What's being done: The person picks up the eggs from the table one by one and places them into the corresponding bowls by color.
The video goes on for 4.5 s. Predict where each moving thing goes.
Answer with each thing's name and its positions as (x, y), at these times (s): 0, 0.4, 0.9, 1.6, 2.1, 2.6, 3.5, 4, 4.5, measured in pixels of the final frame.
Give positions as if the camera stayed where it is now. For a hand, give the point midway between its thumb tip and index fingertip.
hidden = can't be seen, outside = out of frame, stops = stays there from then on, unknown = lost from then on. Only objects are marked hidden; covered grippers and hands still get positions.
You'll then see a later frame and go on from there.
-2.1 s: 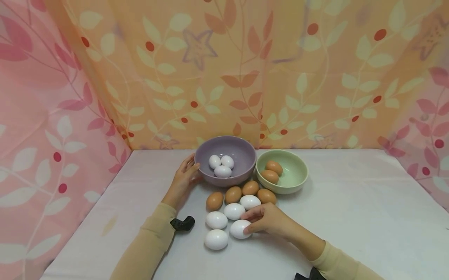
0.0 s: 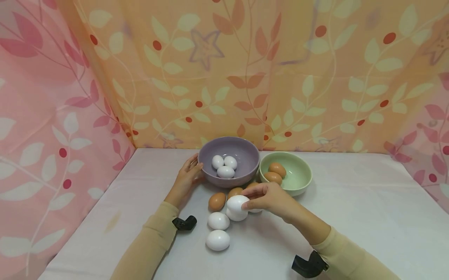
white egg: (238, 205) (232, 191) (226, 177) (220, 162) (220, 159) (223, 161) (222, 168) stops
right hand: (240, 203) (234, 190) (229, 174) (221, 160) (221, 157) (223, 159) (223, 168) (223, 168) (226, 159)

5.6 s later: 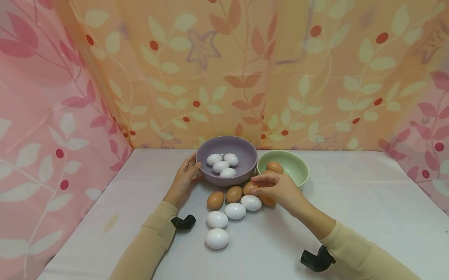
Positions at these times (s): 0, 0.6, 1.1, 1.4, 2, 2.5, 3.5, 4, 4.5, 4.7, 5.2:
white egg: (251, 203) (251, 203) (251, 203) (250, 203) (249, 204) (248, 206) (244, 193) (235, 182) (226, 168) (224, 164) (219, 165)
right hand: (252, 186) (252, 194) (250, 198) (250, 200) (248, 205) (247, 207) (242, 194) (233, 182) (225, 166) (223, 163) (217, 164)

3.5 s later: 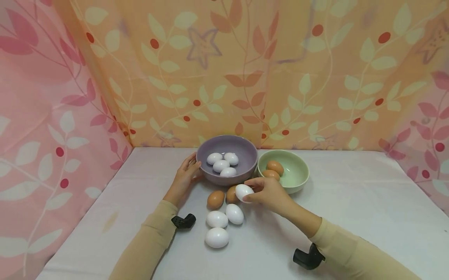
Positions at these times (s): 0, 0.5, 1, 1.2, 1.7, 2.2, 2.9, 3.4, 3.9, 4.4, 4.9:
white egg: (245, 193) (236, 182) (227, 167) (225, 164) (220, 164) (215, 167) (216, 169) (218, 171) stops
right hand: (243, 193) (233, 181) (225, 165) (223, 162) (218, 164) (213, 167) (215, 171) (217, 173) (217, 173) (221, 164) (236, 183)

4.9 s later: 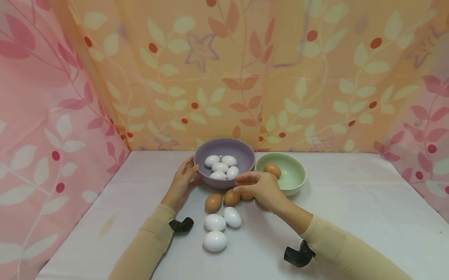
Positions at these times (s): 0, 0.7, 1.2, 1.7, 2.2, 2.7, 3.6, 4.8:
white egg: (232, 217) (232, 217) (232, 217) (232, 217) (232, 217) (233, 217) (227, 180) (223, 159)
right hand: (234, 185) (236, 200) (235, 209) (232, 214) (230, 216) (230, 215) (225, 177) (220, 157)

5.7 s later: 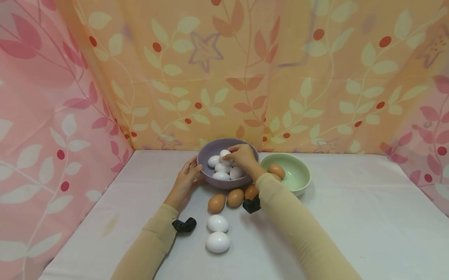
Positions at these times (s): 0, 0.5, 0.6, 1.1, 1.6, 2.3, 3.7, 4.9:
white egg: (227, 157) (226, 159) (227, 160) (229, 166) stops
right hand: (224, 155) (223, 157) (223, 159) (225, 165) (225, 165) (226, 176) (224, 216) (219, 219)

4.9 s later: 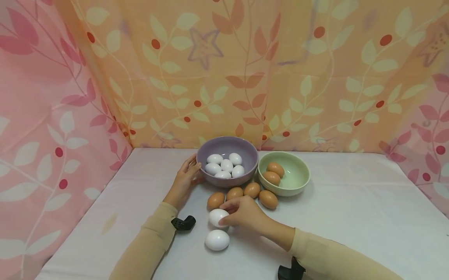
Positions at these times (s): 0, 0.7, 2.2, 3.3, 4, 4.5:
white egg: (220, 219) (231, 187) (242, 160) (237, 166) stops
right hand: (218, 217) (230, 187) (241, 159) (236, 166) (233, 163) (226, 189)

